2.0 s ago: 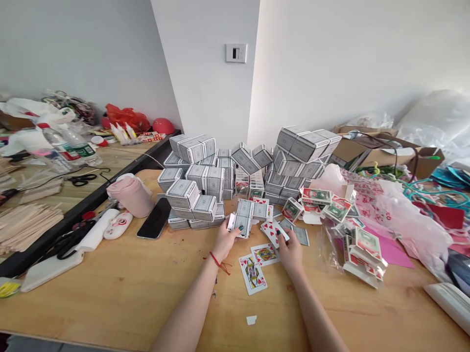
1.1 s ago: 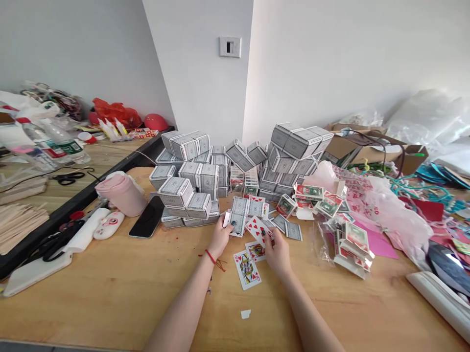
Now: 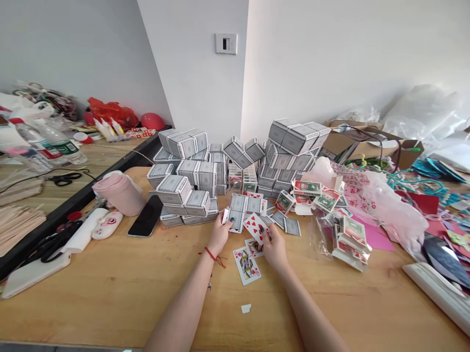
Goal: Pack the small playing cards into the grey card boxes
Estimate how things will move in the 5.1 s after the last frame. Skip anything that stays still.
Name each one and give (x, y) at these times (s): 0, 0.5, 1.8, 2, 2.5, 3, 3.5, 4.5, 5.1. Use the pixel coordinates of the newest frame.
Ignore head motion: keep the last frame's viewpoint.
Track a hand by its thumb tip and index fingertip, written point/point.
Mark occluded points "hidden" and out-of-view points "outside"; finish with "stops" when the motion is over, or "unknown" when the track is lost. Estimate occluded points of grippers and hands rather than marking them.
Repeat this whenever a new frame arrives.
left hand: (234, 220)/(230, 210) (235, 221)/(233, 211) (241, 223)/(239, 213) stops

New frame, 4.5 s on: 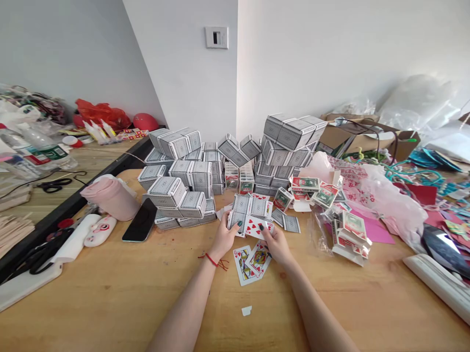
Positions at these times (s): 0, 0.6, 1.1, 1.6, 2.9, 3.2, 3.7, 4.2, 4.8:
grey folded-card box piece: (240, 214) (240, 215) (241, 215) (241, 215) (241, 215) (242, 215) (243, 218) (246, 218) (251, 220)
left hand: (240, 224)/(237, 213) (241, 224)/(237, 213) (240, 224)/(236, 213) (240, 224)/(236, 213) (244, 225)/(239, 216) (244, 226)/(240, 217) (245, 228)/(241, 218) (248, 229)/(245, 220) (250, 231)/(249, 222)

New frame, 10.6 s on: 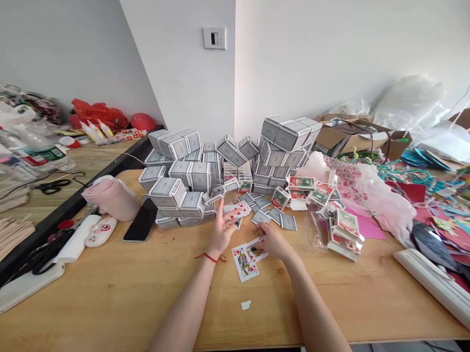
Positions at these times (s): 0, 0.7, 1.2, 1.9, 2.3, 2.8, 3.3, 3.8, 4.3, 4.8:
red hearts face card: (256, 249) (258, 224) (256, 223) (249, 225) (261, 220) (248, 228) (246, 231) (255, 222) (254, 224) (251, 228)
left hand: (236, 224)/(224, 201) (239, 226)/(242, 216) (247, 234)/(252, 229) (245, 232)/(250, 228) (244, 227)/(248, 221) (241, 222)/(247, 223) (240, 221)/(243, 223) (236, 216)/(235, 221) stops
right hand: (258, 246)/(254, 233) (265, 221)/(265, 224) (262, 219)/(263, 223) (255, 222)/(253, 223) (264, 216)/(264, 218) (255, 222)/(254, 225) (250, 232)/(251, 227) (259, 223)/(259, 219) (258, 223)/(257, 220) (254, 228)/(252, 224)

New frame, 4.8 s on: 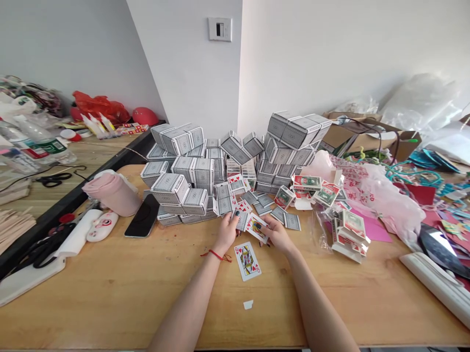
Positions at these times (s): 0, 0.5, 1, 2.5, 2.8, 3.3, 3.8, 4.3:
left hand: (240, 215)/(240, 219) (239, 216)/(241, 218) (238, 216)/(240, 217) (236, 214)/(236, 222) (236, 214)/(237, 221) (238, 216)/(240, 216) (242, 218)/(241, 216) (247, 223)/(247, 216)
right hand: (257, 227)/(255, 223) (256, 229)/(256, 231) (254, 233)/(254, 235) (255, 233)/(256, 236) (254, 234)/(254, 237) (255, 237)/(255, 239) (255, 234)/(256, 237) (254, 231)/(256, 235)

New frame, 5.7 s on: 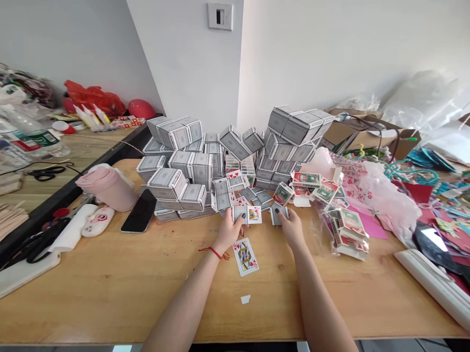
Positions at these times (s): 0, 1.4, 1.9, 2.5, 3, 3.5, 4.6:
folded grey-backed card: (280, 215) (270, 215) (269, 217) (267, 219) (259, 221) stops
right hand: (277, 211)/(279, 212) (268, 214)/(270, 204) (265, 216)/(265, 209) (263, 218)/(263, 212) (257, 219)/(257, 214) (254, 221)/(254, 216) (254, 222)/(255, 216)

